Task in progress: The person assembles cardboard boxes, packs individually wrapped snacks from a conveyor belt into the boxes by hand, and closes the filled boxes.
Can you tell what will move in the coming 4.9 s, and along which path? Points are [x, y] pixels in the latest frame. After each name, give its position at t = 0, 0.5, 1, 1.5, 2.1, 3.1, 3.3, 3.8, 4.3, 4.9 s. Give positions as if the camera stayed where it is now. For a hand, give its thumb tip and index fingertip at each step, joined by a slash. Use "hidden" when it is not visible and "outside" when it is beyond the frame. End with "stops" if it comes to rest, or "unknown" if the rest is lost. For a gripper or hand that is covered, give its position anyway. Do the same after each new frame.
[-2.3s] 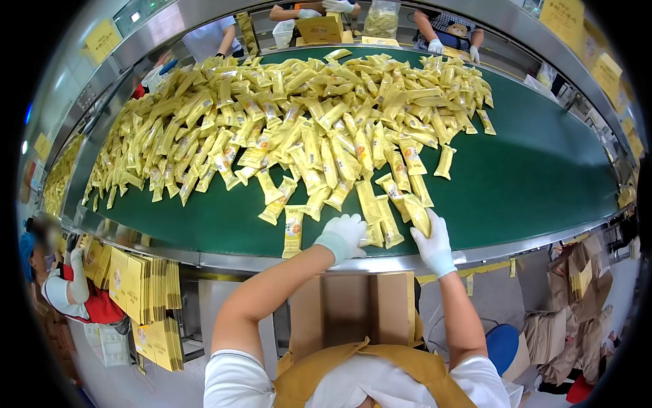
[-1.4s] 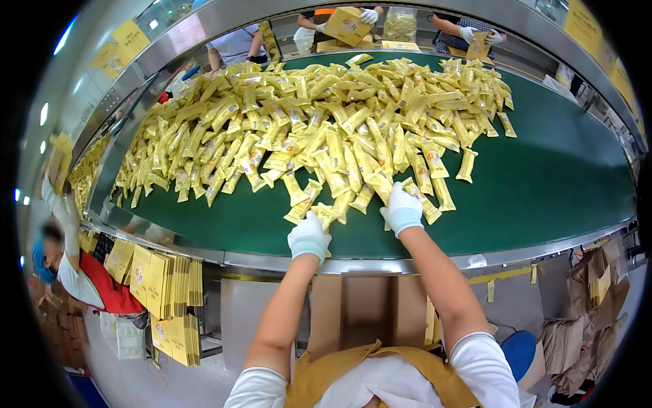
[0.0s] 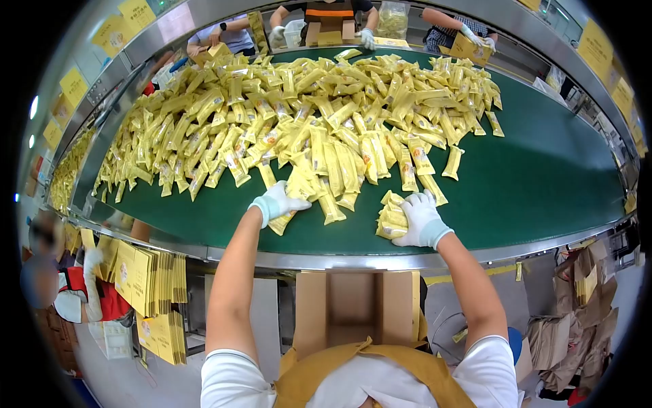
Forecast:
bunch of yellow wrapped snacks: [393, 216] [398, 224] [401, 249] [366, 304] [340, 337] [336, 324] stops
bunch of yellow wrapped snacks: [302, 185] [300, 230] [284, 217] [371, 318] [363, 295] [336, 289] stops
bunch of yellow wrapped snacks: hidden hidden hidden hidden hidden hidden hidden [382, 206] [384, 231] [393, 201]
bunch of yellow wrapped snacks: hidden hidden hidden hidden hidden hidden hidden [304, 212] [364, 207] [374, 213]
left hand: [306, 205]/[289, 189] [303, 252]/[289, 209] [300, 245]/[265, 194] [370, 332]/[376, 281] [364, 304]/[369, 271] [352, 205]/[325, 158] [341, 208]/[332, 166] [305, 232]/[296, 198] [359, 209]/[364, 190] [362, 225]/[361, 211]
right hand: [397, 241]/[403, 206] [398, 246]/[404, 206] [400, 282]/[410, 217] [346, 346]/[334, 323] [343, 325]/[343, 317] [341, 170]/[360, 140] [348, 180]/[358, 147] [382, 227]/[388, 193] [383, 247]/[388, 226] [392, 215]/[399, 196]

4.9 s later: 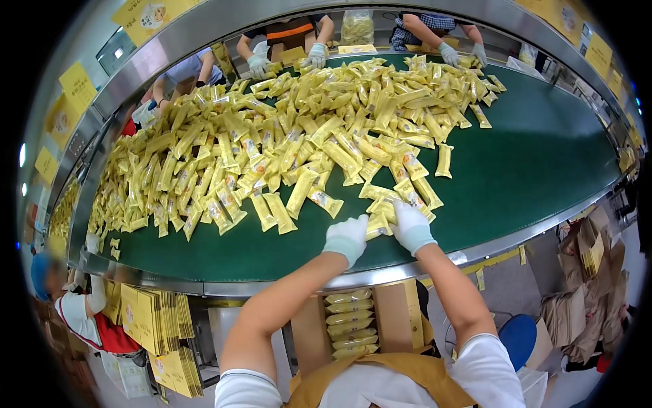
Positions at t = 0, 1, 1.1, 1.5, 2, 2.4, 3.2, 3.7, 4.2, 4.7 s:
bunch of yellow wrapped snacks: [389, 211] [392, 223] [382, 203] [371, 206] [372, 234] [353, 250] [328, 357] [325, 355] [322, 344] [322, 344]
bunch of yellow wrapped snacks: [373, 226] [305, 244] [307, 254] [300, 185] [311, 243] [294, 244] [337, 325] [336, 310] [314, 312] [314, 312]
bunch of yellow wrapped snacks: hidden hidden hidden hidden hidden hidden hidden hidden [407, 172] [373, 222]
bunch of yellow wrapped snacks: hidden hidden hidden hidden [261, 219] [261, 219] [261, 219] [261, 219] [263, 215] [288, 234]
left hand: [363, 241]/[360, 227] [309, 267]/[293, 226] [307, 274]/[296, 231] [312, 197]/[297, 180] [313, 271]/[303, 221] [303, 266]/[276, 219] [329, 325]/[336, 301] [329, 337]/[341, 294] [273, 225]/[249, 198] [292, 256]/[289, 227]
right hand: [391, 225]/[395, 205] [392, 250]/[408, 214] [378, 229]/[396, 196] [366, 228]/[382, 196] [377, 257]/[371, 211] [351, 282]/[361, 212] [333, 355]/[322, 341] [335, 354]/[328, 341] [390, 190]/[408, 166] [361, 238]/[365, 207]

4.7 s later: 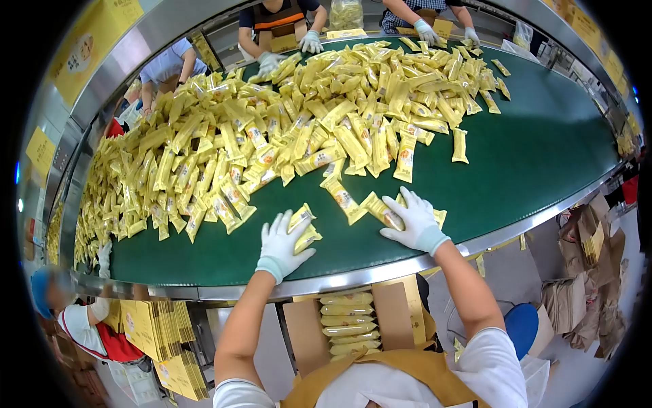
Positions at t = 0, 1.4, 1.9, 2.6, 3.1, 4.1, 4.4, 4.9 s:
yellow cardboard box: [349, 326] [349, 326] [349, 326] [349, 326] [349, 326] [349, 326] [349, 326] [332, 356]
bunch of yellow wrapped snacks: [397, 212] [417, 157] [420, 218] [413, 272] [329, 363] [337, 387] [345, 402] [345, 402]
bunch of yellow wrapped snacks: [303, 228] [338, 206] [304, 241] [277, 258] [302, 378] [340, 349] [332, 346] [344, 403]
left hand: [311, 252]/[306, 221] [320, 216]/[323, 201] [306, 258]/[285, 218] [283, 267]/[256, 234] [314, 361]/[298, 320] [328, 351]/[342, 318] [333, 348]/[344, 329] [334, 372]/[333, 347]
right hand: [386, 229]/[388, 197] [416, 171]/[418, 163] [400, 228]/[421, 191] [385, 275]/[404, 218] [326, 357]/[312, 344] [343, 370]/[343, 358] [350, 345]/[359, 332] [326, 308]/[329, 295]

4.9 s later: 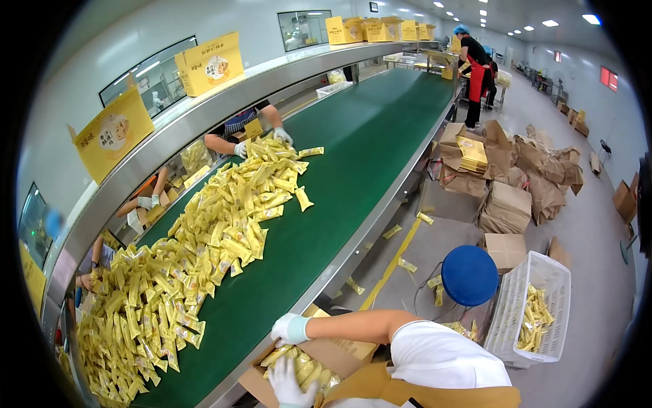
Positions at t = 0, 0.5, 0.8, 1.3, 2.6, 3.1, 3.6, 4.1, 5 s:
yellow cardboard box: [303, 371] [299, 380] [295, 370] [252, 348] [72, 206] [74, 165] stops
yellow cardboard box: [351, 345] [351, 345] [351, 345] [351, 345] [351, 345] [351, 345] [305, 373] [300, 386] [284, 384]
left hand: [310, 379]/[289, 357] outside/[230, 400] [254, 404]/[246, 396] [283, 392]/[275, 388] [69, 203]/[72, 215] [205, 362]/[207, 350] [272, 384]/[256, 391] outside [286, 405]/outside
right hand: [280, 348]/[277, 339] [290, 345]/[288, 344] [291, 329]/[287, 326] [260, 311]/[266, 307] [100, 164]/[101, 142] [204, 301]/[200, 296] [311, 336]/[323, 321] [319, 306]/[310, 301] [292, 379]/[291, 365]

